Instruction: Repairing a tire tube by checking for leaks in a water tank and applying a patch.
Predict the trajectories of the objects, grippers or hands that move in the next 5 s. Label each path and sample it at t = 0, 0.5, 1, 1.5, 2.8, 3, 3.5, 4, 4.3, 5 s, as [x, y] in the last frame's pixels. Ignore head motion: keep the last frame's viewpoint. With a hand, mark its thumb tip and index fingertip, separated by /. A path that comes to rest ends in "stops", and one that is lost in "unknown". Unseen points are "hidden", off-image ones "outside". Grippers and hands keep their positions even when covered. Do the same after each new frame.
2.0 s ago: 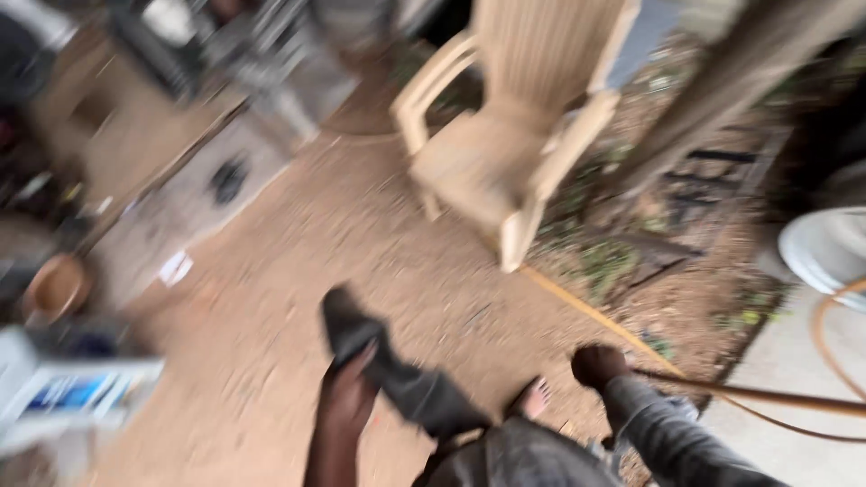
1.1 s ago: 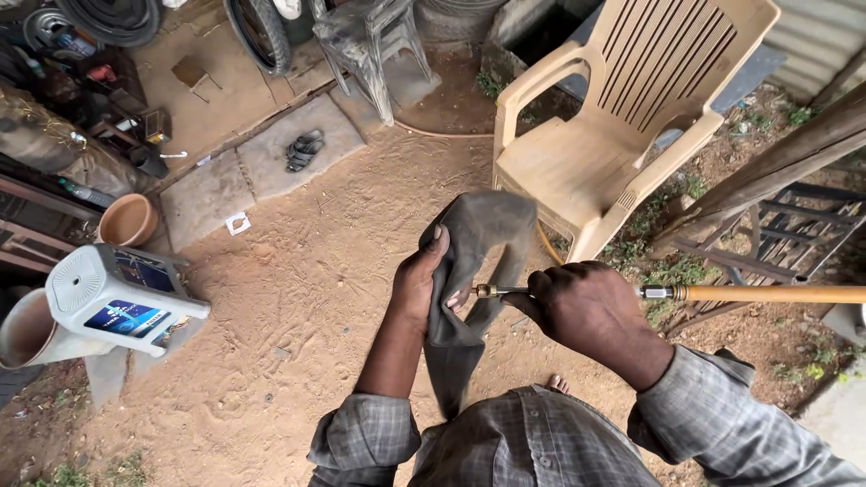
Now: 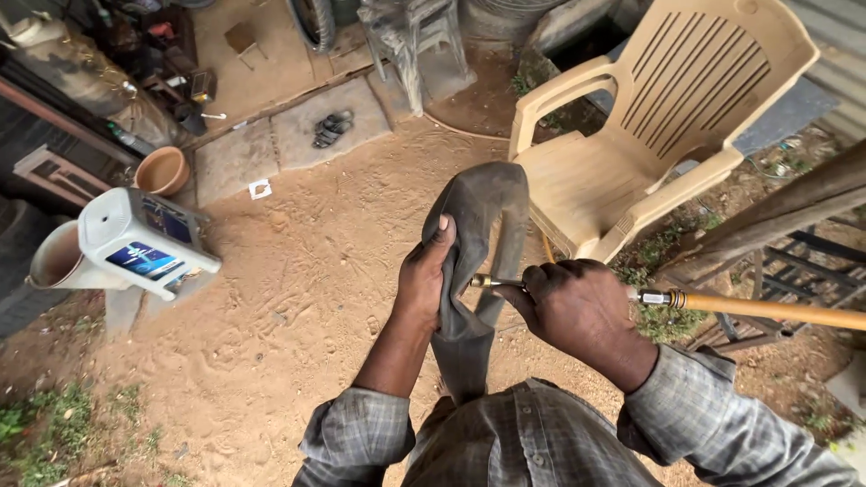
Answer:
black rubber inner tube: [467, 264] [440, 240] [433, 236] [462, 234] [391, 197] [408, 197] [477, 207] [468, 214] [440, 196] [380, 152]
orange air hose with metal nozzle: [649, 298] [606, 288] [602, 284] [638, 287] [604, 268] [621, 260] [683, 260] [676, 262] [639, 251] [548, 231]
left hand: [443, 220]/[468, 223] [414, 209]/[441, 211] [416, 214]/[438, 217] [442, 225]/[467, 237] [359, 266]/[404, 242] [375, 265]/[422, 239] [449, 267]/[474, 230] [443, 271]/[466, 238] [410, 254]/[442, 223] [336, 212]/[390, 198]
right hand: [499, 295]/[544, 301] [459, 282]/[505, 289] [456, 287]/[499, 286] [488, 298]/[535, 295] [454, 289]/[498, 280] [465, 294]/[511, 280] [521, 298]/[566, 284] [517, 303]/[560, 287] [482, 283]/[532, 273] [404, 250]/[454, 248]

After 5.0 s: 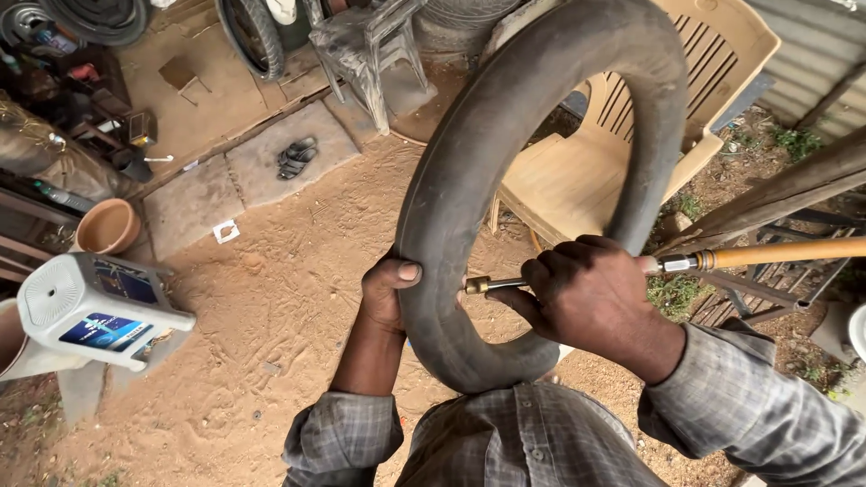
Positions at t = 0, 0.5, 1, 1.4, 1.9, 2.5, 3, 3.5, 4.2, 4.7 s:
black rubber inner tube: [447, 196] [448, 197] [448, 201] [441, 203] [441, 204] [443, 203] [438, 200] [436, 200] [429, 210] [429, 211]
orange air hose with metal nozzle: [674, 264] [684, 242] [690, 226] [688, 222] [691, 222] [694, 224] [693, 223] [689, 223] stops
right hand: [500, 302]/[553, 291] [511, 287]/[559, 275] [518, 280]/[569, 265] [517, 281]/[570, 266] [520, 280]/[573, 265] [521, 279]/[571, 265] [519, 279]/[570, 265] [516, 278]/[564, 263] [513, 280]/[561, 262] [515, 273]/[564, 263]

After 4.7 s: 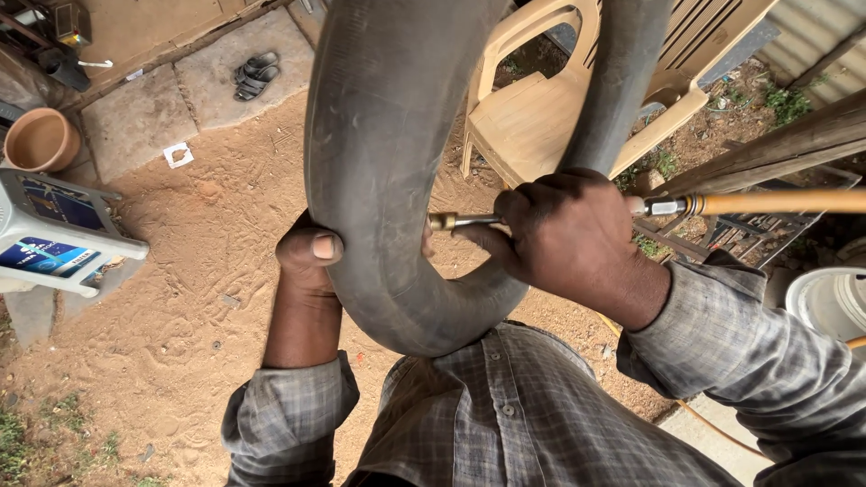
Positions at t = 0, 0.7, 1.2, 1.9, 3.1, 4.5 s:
black rubber inner tube: [372, 162] [237, 369] [262, 291] [294, 80] outside outside
orange air hose with metal nozzle: [663, 207] [557, 282] stops
left hand: [332, 246]/[393, 192] outside [128, 256]/[176, 238] [240, 109]/[229, 113] outside outside
right hand: [467, 241]/[523, 233] [536, 213]/[515, 214] [421, 89]/[424, 94] outside outside outside

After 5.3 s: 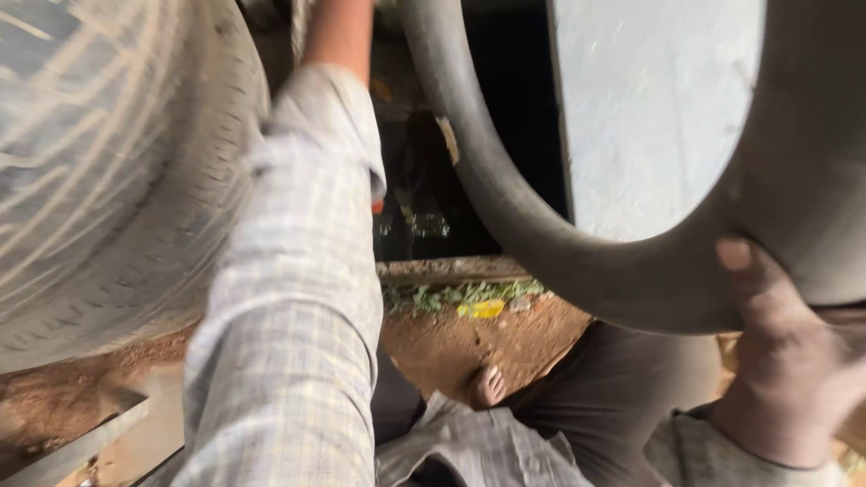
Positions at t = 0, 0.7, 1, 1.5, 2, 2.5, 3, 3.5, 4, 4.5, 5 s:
black rubber inner tube: [629, 277] [573, 242] [538, 227] [515, 213] [512, 220] [535, 233] [535, 227] [537, 231] stops
left hand: [448, 22]/outside [393, 146]/[392, 114] [396, 144]/[405, 120] [403, 155]/[411, 134] [407, 159]/[419, 146] [477, 199]/[454, 171] [488, 194]/[441, 159] stops
right hand: [727, 251]/[793, 208] [599, 169]/[740, 91] [592, 179]/[680, 101] [548, 173]/[618, 112] [543, 183]/[610, 119] [536, 180]/[597, 116] [515, 180]/[573, 126] [536, 200]/[592, 149] [530, 196]/[594, 138] [537, 199]/[610, 141] [538, 194]/[610, 135]

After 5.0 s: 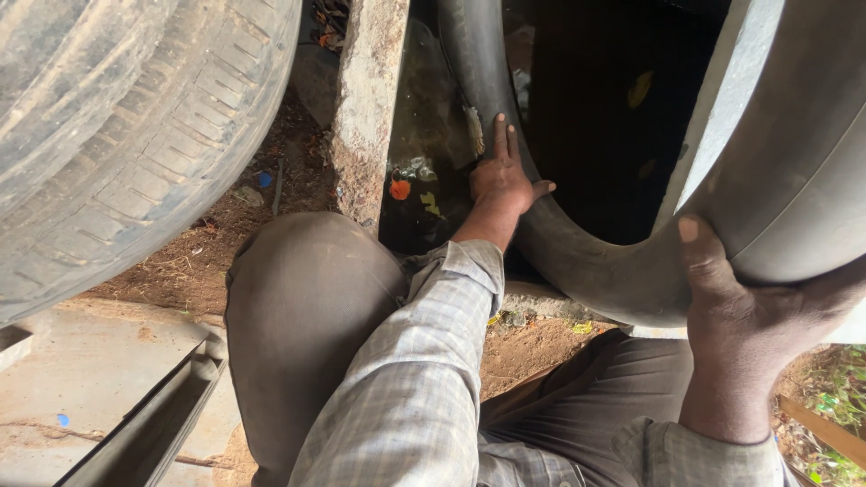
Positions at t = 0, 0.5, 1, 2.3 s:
left hand: [553, 185]/[505, 123] [455, 106]/[449, 121] [530, 120]/[506, 77] [555, 156]/[500, 102]
right hand: [685, 254]/[860, 232] [683, 257]/[862, 233] [678, 252]/[848, 234] [682, 246]/[775, 212]

